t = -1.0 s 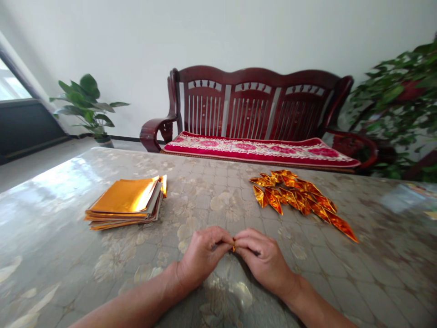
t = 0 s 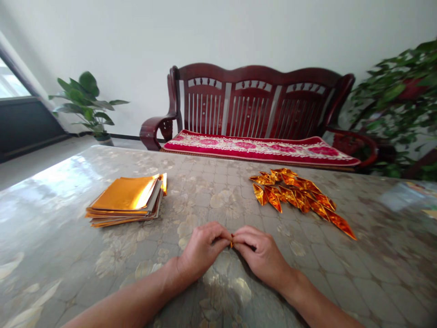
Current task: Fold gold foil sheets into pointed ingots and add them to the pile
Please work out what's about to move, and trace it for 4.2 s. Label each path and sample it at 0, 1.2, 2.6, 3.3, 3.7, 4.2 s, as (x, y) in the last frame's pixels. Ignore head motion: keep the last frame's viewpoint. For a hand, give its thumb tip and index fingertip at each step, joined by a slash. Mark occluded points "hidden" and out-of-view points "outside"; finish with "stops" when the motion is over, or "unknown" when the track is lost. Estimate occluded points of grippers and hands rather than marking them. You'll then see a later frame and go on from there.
folded gold foil ingot: (231, 241) (232, 234) (230, 236) (234, 232) (234, 235) (233, 236)
left hand: (228, 239)/(232, 245) (225, 233)/(230, 236) (219, 234)/(225, 237) (220, 236)/(225, 236) (222, 238)/(227, 240) (223, 240)/(229, 240)
right hand: (235, 241)/(229, 247) (240, 237)/(232, 235) (243, 238)/(233, 238) (249, 231)/(242, 221) (246, 234)/(240, 223) (246, 232)/(241, 219)

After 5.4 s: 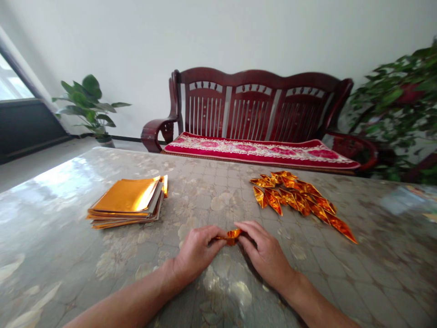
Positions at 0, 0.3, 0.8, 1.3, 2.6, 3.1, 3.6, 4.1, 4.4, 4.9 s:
folded gold foil ingot: (232, 237) (233, 232) (233, 234) (236, 234) (233, 244) (234, 247) (234, 249) stops
left hand: (223, 240)/(229, 241) (222, 238)/(228, 238) (226, 240)/(232, 240) (232, 247)/(240, 243) (225, 239)/(234, 237) (224, 240)/(227, 243) (224, 242)/(227, 246) (226, 246)/(229, 249) (225, 242)/(226, 247) (224, 242)/(226, 247)
right hand: (243, 235)/(234, 225) (246, 232)/(240, 215) (241, 236)/(233, 223) (241, 240)/(237, 223) (241, 242)/(235, 243) (243, 245)/(235, 245) (242, 252)/(232, 246) (239, 251)/(232, 251) (240, 259)/(232, 252) (239, 256)/(230, 251)

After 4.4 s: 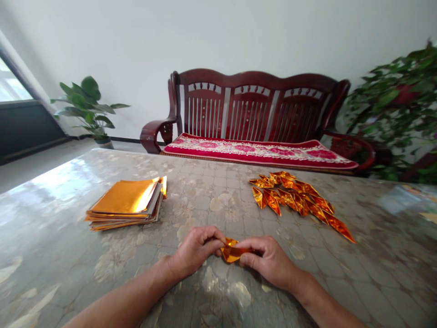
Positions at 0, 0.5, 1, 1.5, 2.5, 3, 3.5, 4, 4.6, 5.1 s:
left hand: (224, 243)/(224, 248) (223, 243)/(225, 248) (223, 247)/(226, 251) (223, 247)/(226, 253) (226, 247)/(229, 253) (225, 248)/(229, 254) (225, 248)/(229, 253) (228, 248)/(230, 255) (227, 243)/(230, 248) (229, 246)/(233, 252)
right hand: (239, 260)/(231, 253) (238, 257)/(229, 252) (236, 256)/(229, 254) (234, 255)/(227, 255) (235, 252)/(228, 253) (235, 252)/(229, 255) (234, 251)/(230, 255) (236, 250)/(231, 255) (236, 244)/(231, 247) (237, 246)/(230, 250)

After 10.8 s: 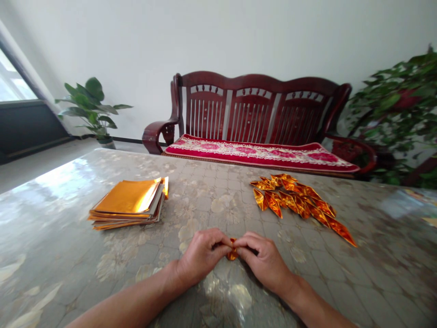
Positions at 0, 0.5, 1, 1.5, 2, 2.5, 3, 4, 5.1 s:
folded gold foil ingot: (232, 250) (231, 250) (233, 247) (233, 245) (233, 238) (232, 239) (231, 238) (228, 233) (230, 228)
left hand: (230, 247)/(234, 250) (229, 246)/(234, 250) (231, 245)/(235, 249) (228, 243)/(236, 246) (221, 237)/(224, 228) (217, 236)/(224, 233) (217, 236)/(223, 234) (218, 227)/(220, 234) (218, 227)/(226, 226)
right hand: (237, 247)/(231, 249) (236, 246)/(230, 248) (238, 246)/(230, 245) (239, 244)/(230, 242) (242, 244)/(236, 221) (244, 246)/(235, 230) (243, 246)/(234, 232) (247, 238)/(241, 241) (248, 233)/(239, 229)

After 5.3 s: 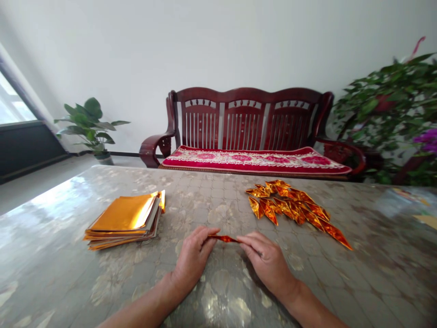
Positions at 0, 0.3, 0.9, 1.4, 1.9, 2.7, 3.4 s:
folded gold foil ingot: (226, 239) (226, 241) (225, 246) (227, 253) (226, 258) stops
left hand: (213, 238)/(220, 232) (214, 238)/(217, 227) (215, 242)/(219, 238) (218, 250)/(227, 249) (218, 252)/(221, 260) (223, 256)/(226, 265) (222, 255)/(225, 263)
right hand: (243, 243)/(235, 240) (242, 243)/(234, 241) (241, 249)/(230, 242) (242, 253)/(230, 248) (240, 262)/(227, 260) (237, 264)/(230, 267) (238, 267)/(231, 270)

